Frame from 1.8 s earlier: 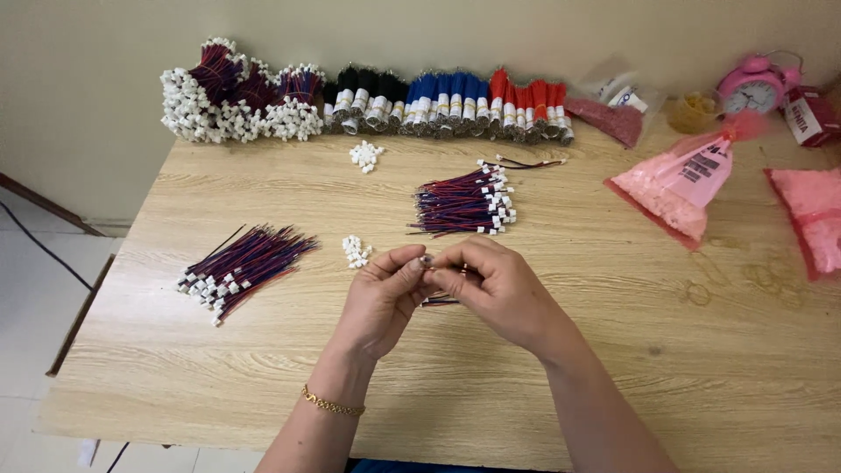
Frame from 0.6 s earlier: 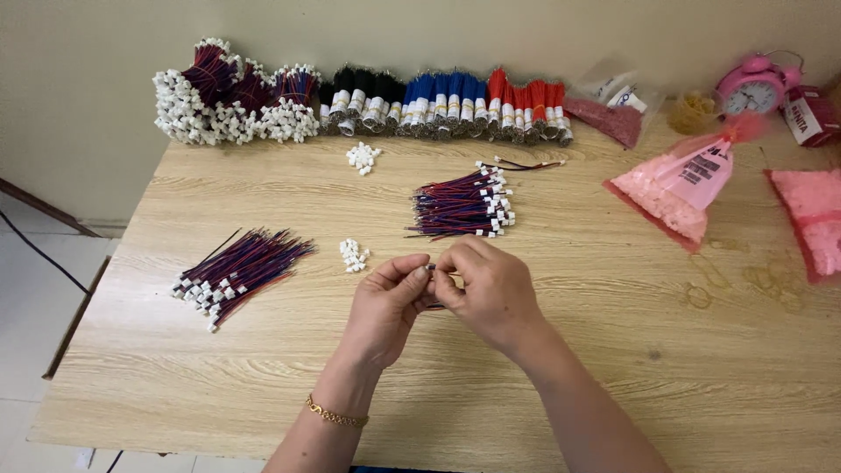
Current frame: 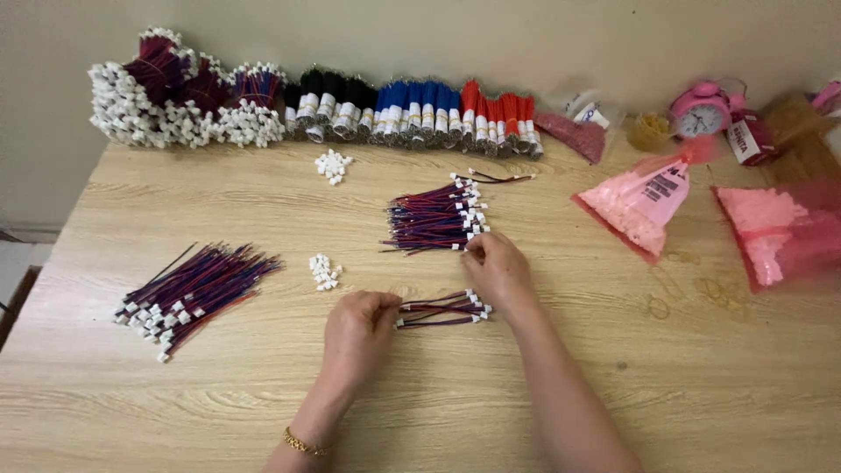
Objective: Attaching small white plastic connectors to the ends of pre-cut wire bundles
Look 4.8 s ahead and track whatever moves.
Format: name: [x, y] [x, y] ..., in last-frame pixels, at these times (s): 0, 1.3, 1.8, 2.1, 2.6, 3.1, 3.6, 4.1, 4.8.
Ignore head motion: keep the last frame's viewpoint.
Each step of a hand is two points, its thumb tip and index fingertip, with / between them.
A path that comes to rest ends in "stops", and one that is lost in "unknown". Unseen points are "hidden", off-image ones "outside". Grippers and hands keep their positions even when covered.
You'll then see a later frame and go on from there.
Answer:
red, blue and black wire set: hidden [486, 235] [445, 260] [429, 256] [419, 259] [408, 300] [415, 288] [426, 279] [427, 295]
small white plastic connector: hidden hidden hidden hidden hidden hidden hidden [334, 274] [392, 288]
left hand: [395, 312]/[399, 306] [442, 256]/[447, 260] [443, 271]/[444, 270] [403, 250]/[413, 246] [405, 255]/[409, 254] [401, 300]/[401, 299] [338, 274]/[329, 260] [356, 265]/[351, 266] [376, 280]/[386, 274]
right hand: [462, 262]/[467, 252] [537, 218]/[537, 205] [452, 262]/[447, 262] [448, 253]/[444, 259] [431, 261]/[426, 270] [412, 298]/[407, 300] [405, 294]/[407, 297] [409, 281]/[411, 284] [411, 294]/[414, 305]

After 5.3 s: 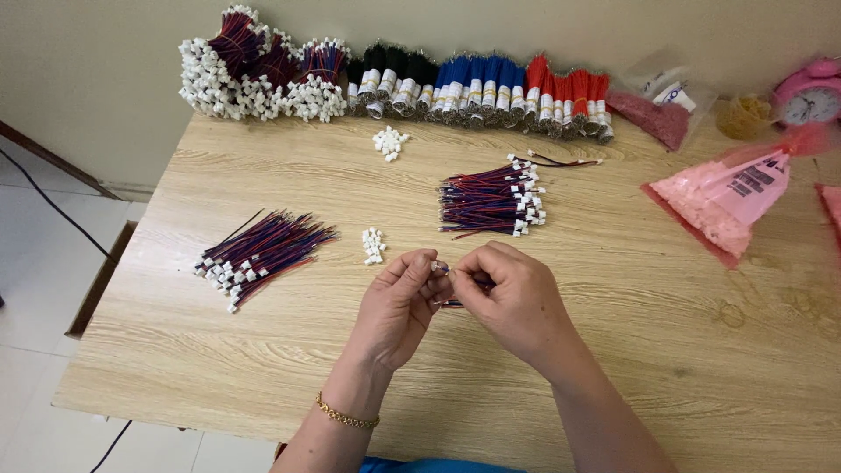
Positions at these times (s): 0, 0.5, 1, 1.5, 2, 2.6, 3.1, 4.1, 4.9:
red, blue and black wire set: [470, 275] [473, 274] [478, 274] [474, 267] [466, 261] [458, 257] [467, 252] [492, 250] [488, 284]
left hand: [422, 258]/[434, 253] [427, 259]/[434, 251] [433, 261]/[439, 254] [435, 257]/[441, 252] [427, 249]/[434, 245] [428, 251]/[438, 248] [433, 253]/[442, 248] [448, 263]/[450, 261] [499, 249]/[490, 208]
right hand: [454, 274]/[461, 282] [456, 270]/[465, 282] [456, 274]/[467, 284] [460, 268]/[463, 274] [449, 263]/[444, 263] [458, 261]/[463, 272] [462, 255]/[468, 267] [521, 226]/[521, 218] [508, 245]/[508, 238]

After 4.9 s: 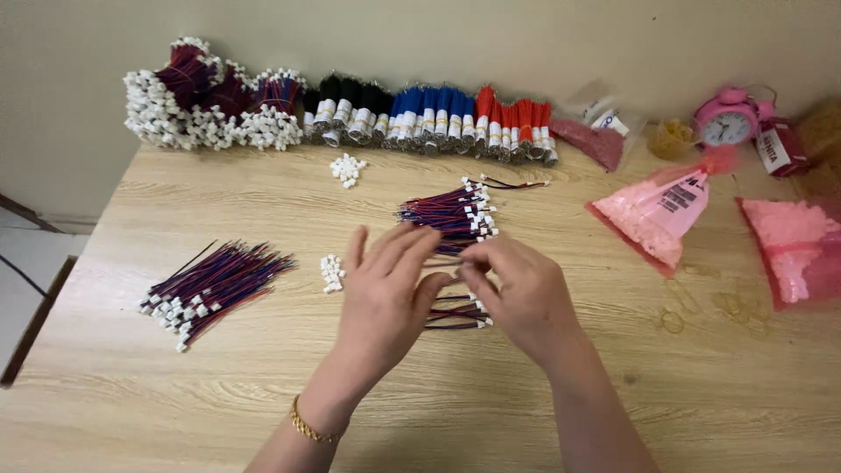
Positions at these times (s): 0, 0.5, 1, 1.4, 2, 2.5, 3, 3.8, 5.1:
red, blue and black wire set: [443, 267] [426, 281] [426, 286] [436, 283] [429, 271] [413, 289] [415, 284] [409, 296] [429, 297]
left hand: [451, 273]/[440, 234] [434, 290]/[445, 281] [418, 279]/[437, 276] [406, 290]/[415, 290] [381, 283]/[388, 291] [407, 292]/[411, 300] [400, 285]/[405, 284] [392, 311]/[394, 303] [397, 287]/[411, 284]
right hand: [460, 269]/[459, 262] [448, 291]/[442, 275] [440, 291]/[432, 280] [470, 283]/[459, 267] [482, 267]/[478, 249] [418, 293]/[415, 297] [425, 291]/[425, 297] [419, 300]/[422, 299] [422, 299]/[428, 303]

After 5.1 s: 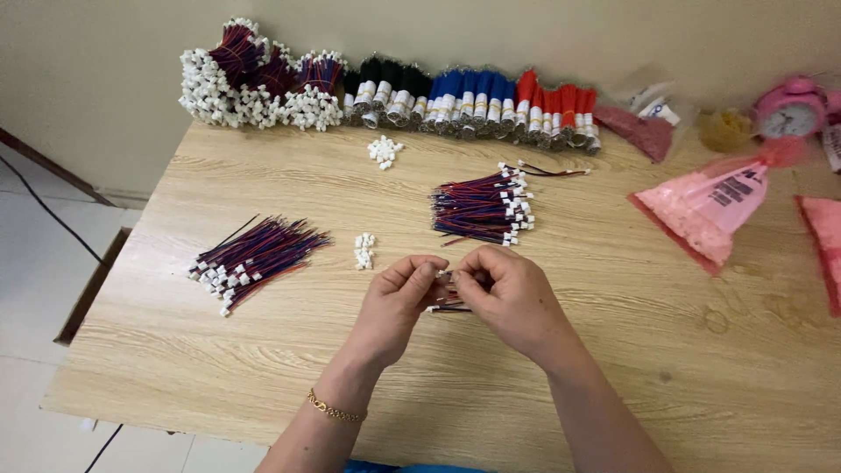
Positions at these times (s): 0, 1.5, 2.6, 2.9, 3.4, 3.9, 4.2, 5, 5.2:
red, blue and black wire set: [463, 276] [461, 280] [453, 271] [455, 271] [459, 274] [472, 269] [473, 267] [481, 268] [481, 268]
red, blue and black wire set: hidden hidden hidden hidden hidden hidden hidden [485, 222] [475, 242]
left hand: [430, 265]/[444, 263] [436, 265]/[445, 269] [429, 257]/[442, 258] [434, 259]/[445, 259] [440, 259]/[449, 260] [442, 278]/[440, 278] [440, 279]/[438, 276] [463, 244]/[454, 206] [480, 255]/[480, 218]
right hand: [456, 276]/[462, 281] [447, 280]/[457, 285] [453, 273]/[459, 281] [457, 271]/[464, 281] [452, 270]/[457, 278] [512, 249]/[515, 236] [504, 239]/[506, 225] [506, 225]/[513, 206] [486, 252]/[490, 228]

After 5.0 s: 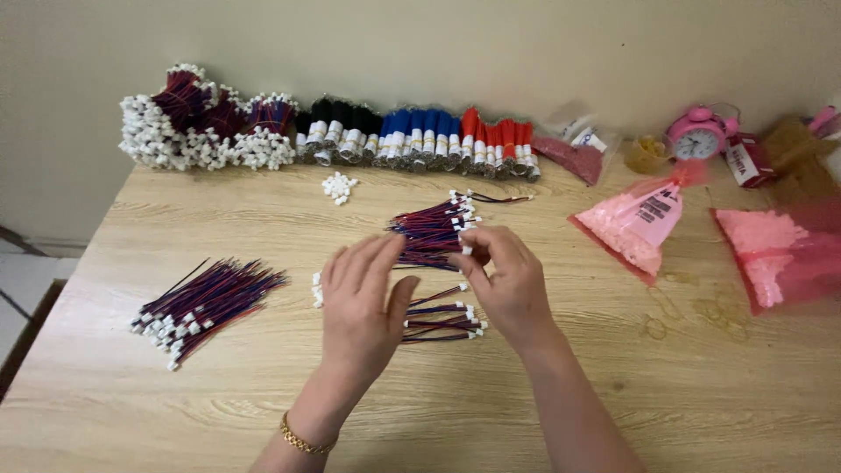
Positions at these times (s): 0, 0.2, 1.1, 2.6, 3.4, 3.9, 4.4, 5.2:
red, blue and black wire set: [435, 252] [426, 273] [405, 294] [421, 289] [424, 288] [418, 300] [416, 302] [412, 297]
small white plastic connector: hidden hidden hidden hidden [332, 286] [384, 296] [386, 297] [392, 290]
left hand: [415, 275]/[403, 240] [432, 284]/[428, 250] [393, 299]/[397, 302] [318, 295]/[318, 287] [354, 271]/[352, 275] [372, 285]/[387, 293] [374, 285]/[387, 294] [383, 282]/[389, 294]
right hand: [455, 254]/[460, 236] [438, 282]/[439, 259] [414, 291]/[407, 284] [408, 292]/[410, 296] [411, 290]/[413, 297] [404, 303]/[409, 310] [403, 305]/[408, 313] [398, 297]/[402, 303]

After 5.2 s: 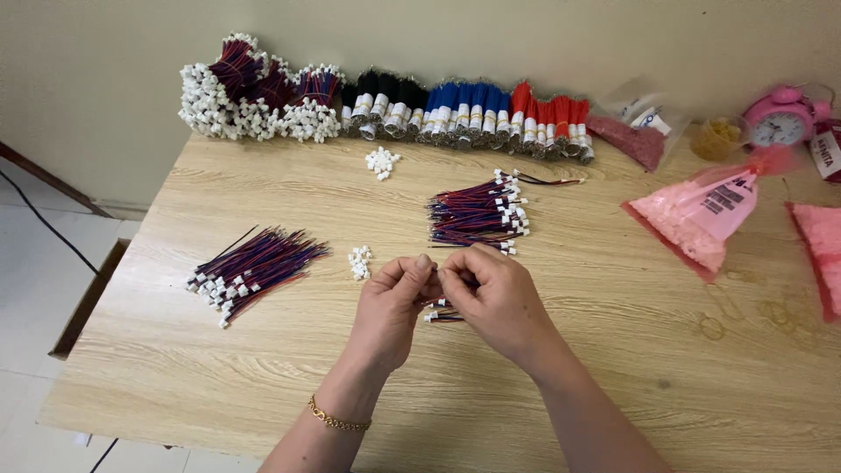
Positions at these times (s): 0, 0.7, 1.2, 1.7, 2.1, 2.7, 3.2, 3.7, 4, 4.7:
red, blue and black wire set: hidden hidden hidden hidden hidden hidden hidden [465, 238] [466, 232] [472, 261]
small white plastic connector: [434, 267] [428, 265] [433, 267] [438, 267] hidden hidden hidden hidden hidden [425, 290]
left hand: [426, 258]/[431, 271] [414, 254]/[429, 266] [420, 256]/[436, 267] [431, 262]/[440, 276] [430, 283]/[425, 288] [431, 286]/[433, 275] [434, 287]/[432, 277] [435, 292]/[434, 282] [450, 262]/[437, 223] [418, 272]/[423, 272]
right hand: [442, 274]/[446, 280] [439, 280]/[441, 283] [451, 267]/[459, 279] [448, 268]/[455, 280] [513, 253]/[511, 243] [496, 258]/[494, 240] [493, 249]/[495, 244] [489, 248]/[490, 242] [496, 238]/[494, 229] [521, 263]/[516, 250]

